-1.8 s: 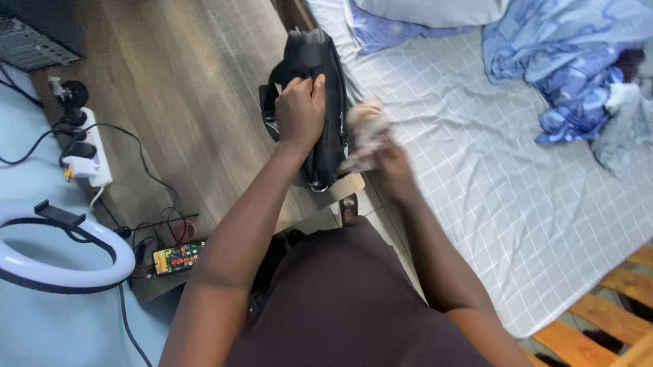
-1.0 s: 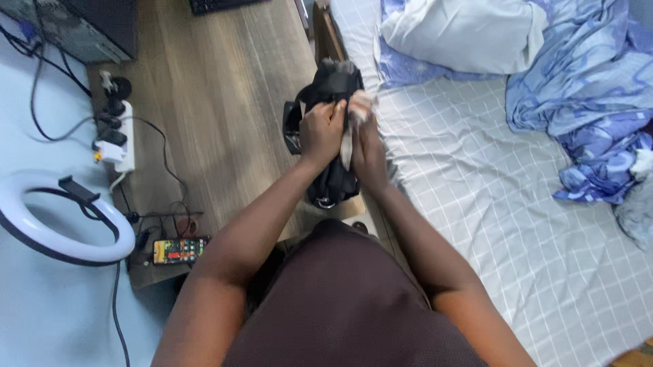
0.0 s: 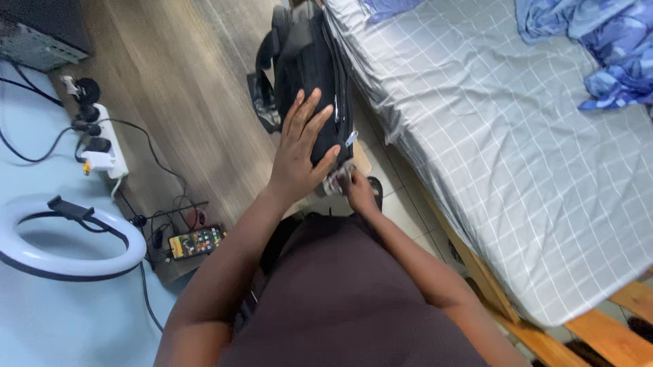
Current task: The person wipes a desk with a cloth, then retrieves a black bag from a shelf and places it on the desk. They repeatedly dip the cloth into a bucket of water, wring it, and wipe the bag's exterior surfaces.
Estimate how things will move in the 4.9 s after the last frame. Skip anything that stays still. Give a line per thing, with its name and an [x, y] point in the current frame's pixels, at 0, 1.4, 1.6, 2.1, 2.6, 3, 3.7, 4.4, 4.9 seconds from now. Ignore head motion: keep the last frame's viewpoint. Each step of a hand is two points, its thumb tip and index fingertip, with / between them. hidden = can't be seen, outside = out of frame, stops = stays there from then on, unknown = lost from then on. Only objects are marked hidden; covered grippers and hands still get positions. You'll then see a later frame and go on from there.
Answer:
black laptop bag: [309, 84] [322, 91] [320, 92] [300, 95] [286, 95] [272, 88] [266, 84] [292, 68] [303, 76]
striped beige cloth: [340, 177] [327, 178] [330, 171] [332, 177] [329, 166] [315, 167] [264, 25] [402, 47] [303, 107]
left hand: [340, 144]/[332, 104] [334, 138]/[331, 115] [329, 142]/[325, 117] [315, 135]/[324, 113] [301, 135]/[309, 112] [294, 137]/[271, 98] [294, 145]/[249, 104] [330, 135]/[289, 103] [310, 125]/[298, 115]
right hand: [339, 172]/[341, 174] [326, 170]/[330, 171] [331, 170]/[331, 171] [334, 177]/[335, 169] [323, 176]/[322, 162] [320, 169]/[316, 161] [280, 49]/[274, 29] [406, 49]/[410, 21] [311, 117]/[309, 100]

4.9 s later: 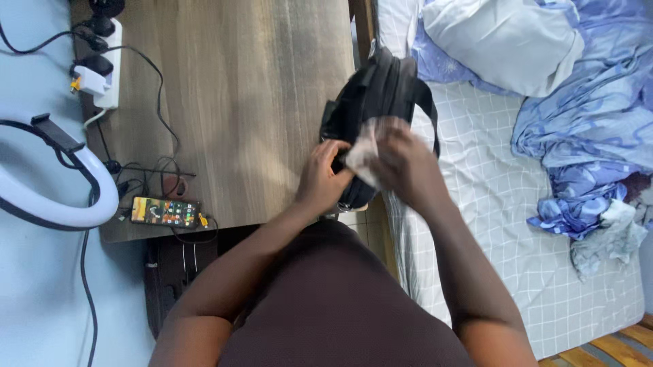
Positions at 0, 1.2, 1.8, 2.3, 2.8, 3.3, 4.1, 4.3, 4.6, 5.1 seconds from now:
black laptop bag: [373, 120] [385, 143] [395, 145] [394, 133] [382, 143] [363, 131] [358, 139] [368, 130] [382, 137] [392, 143]
striped beige cloth: [367, 151] [413, 90] [431, 62] [375, 171] [396, 47] [387, 55] [388, 57] [372, 113] [360, 169] [396, 184]
left hand: [361, 166]/[349, 150] [382, 169]/[375, 168] [384, 173]/[378, 168] [368, 170]/[372, 164] [359, 167]/[357, 161] [329, 154]/[326, 153] [335, 152]/[328, 144] [338, 157]/[339, 154] [362, 161]/[356, 162] [385, 167]/[381, 168]
right hand: [370, 164]/[375, 148] [420, 94]/[429, 80] [436, 64]/[451, 46] [377, 178]/[388, 167] [403, 43]/[413, 35] [375, 66]/[376, 69] [379, 72]/[387, 64] [352, 148]/[359, 142] [352, 216]/[353, 203] [362, 196]/[375, 196]

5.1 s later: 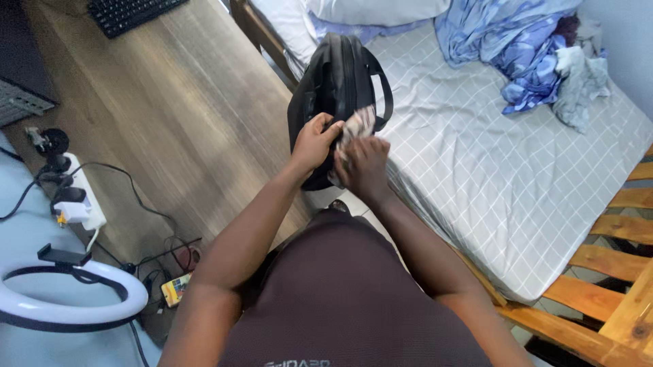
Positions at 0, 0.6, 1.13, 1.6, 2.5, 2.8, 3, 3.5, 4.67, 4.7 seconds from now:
black laptop bag: [335, 102] [321, 97] [318, 100] [302, 98] [303, 106] [294, 106] [279, 112] [243, 145] [286, 147] [286, 147]
striped beige cloth: [355, 127] [339, 107] [342, 144] [313, 125] [412, 148] [407, 130] [381, 133] [364, 140] [349, 250] [353, 257]
left hand: [342, 124]/[340, 128] [320, 119]/[320, 124] [314, 119]/[311, 129] [303, 121]/[309, 127] [293, 120]/[294, 127] [278, 124]/[277, 130] [258, 132]/[250, 133] [191, 194]/[201, 185] [329, 268]/[348, 256] [331, 274]/[351, 260]
right hand: [336, 155]/[345, 148] [317, 142]/[328, 130] [339, 165]/[340, 153] [308, 90]/[303, 55] [420, 149]/[413, 128] [412, 119]/[406, 109] [394, 112]/[390, 106] [375, 110]/[369, 105] [361, 261]/[351, 262] [363, 270]/[353, 271]

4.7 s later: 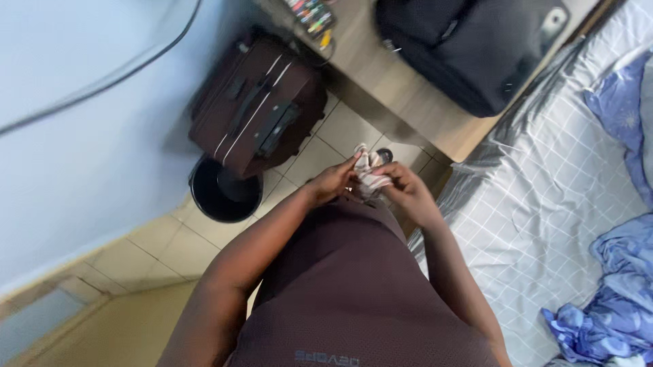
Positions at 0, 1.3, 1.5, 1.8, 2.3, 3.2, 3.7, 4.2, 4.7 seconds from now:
striped beige cloth: [368, 175] [297, 231] [270, 239] [240, 257] [209, 246] [208, 205] [245, 185] [246, 171] [235, 180]
left hand: [358, 152]/[373, 172] [289, 227]/[297, 236] [254, 242]/[261, 249] [220, 264]/[221, 263] [200, 239]/[198, 239] [203, 206]/[206, 203] [215, 203]/[217, 203] [219, 182]/[221, 184] [231, 180]/[233, 186]
right hand: [380, 184]/[375, 173] [298, 234]/[296, 233] [267, 246]/[264, 246] [225, 256]/[223, 259] [206, 238]/[204, 241] [220, 225]/[219, 223] [227, 197]/[227, 194] [248, 173]/[251, 171] [229, 183]/[234, 181]

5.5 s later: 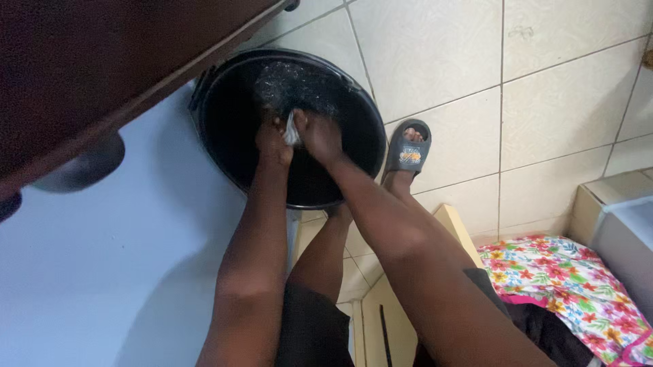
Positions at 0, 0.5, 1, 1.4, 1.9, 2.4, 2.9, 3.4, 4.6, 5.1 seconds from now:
striped beige cloth: [292, 128] [297, 124] [297, 185] [295, 190] [287, 213] [291, 200] hidden hidden [254, 220] [313, 267]
left hand: [271, 113]/[280, 112] [291, 132]/[295, 138] [294, 156]/[304, 165] [291, 172]/[308, 180] [308, 212]/[311, 209] [314, 197]/[315, 201] [303, 199]/[298, 202] [300, 198]/[292, 207] [281, 212]/[275, 203] [329, 306]/[311, 268]
right hand: [296, 115]/[299, 121] [303, 138]/[302, 124] [293, 212]/[295, 197] [297, 170]/[294, 165] [264, 193]/[246, 164] [261, 150]/[252, 147] [265, 134]/[272, 163] [286, 132]/[284, 156] [276, 189]/[290, 165] [327, 231]/[323, 211]

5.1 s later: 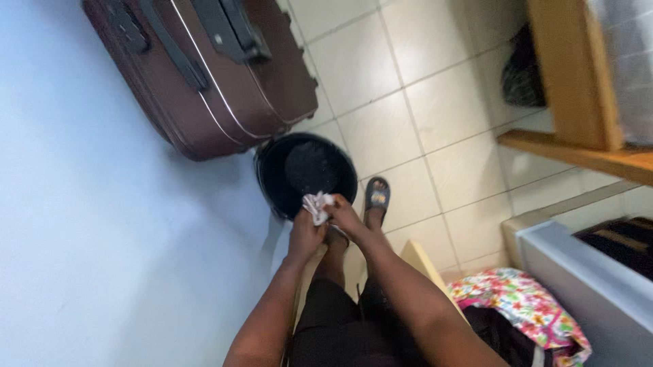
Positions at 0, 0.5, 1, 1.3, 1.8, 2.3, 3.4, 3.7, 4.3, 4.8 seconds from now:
striped beige cloth: [317, 206] [414, 187] [578, 29] outside outside hidden hidden outside outside outside
left hand: [324, 223]/[317, 206] [413, 199]/[418, 171] [601, 62]/[577, 11] outside outside unknown
right hand: [324, 205]/[322, 199] [429, 176]/[412, 164] [606, 11]/outside outside unknown

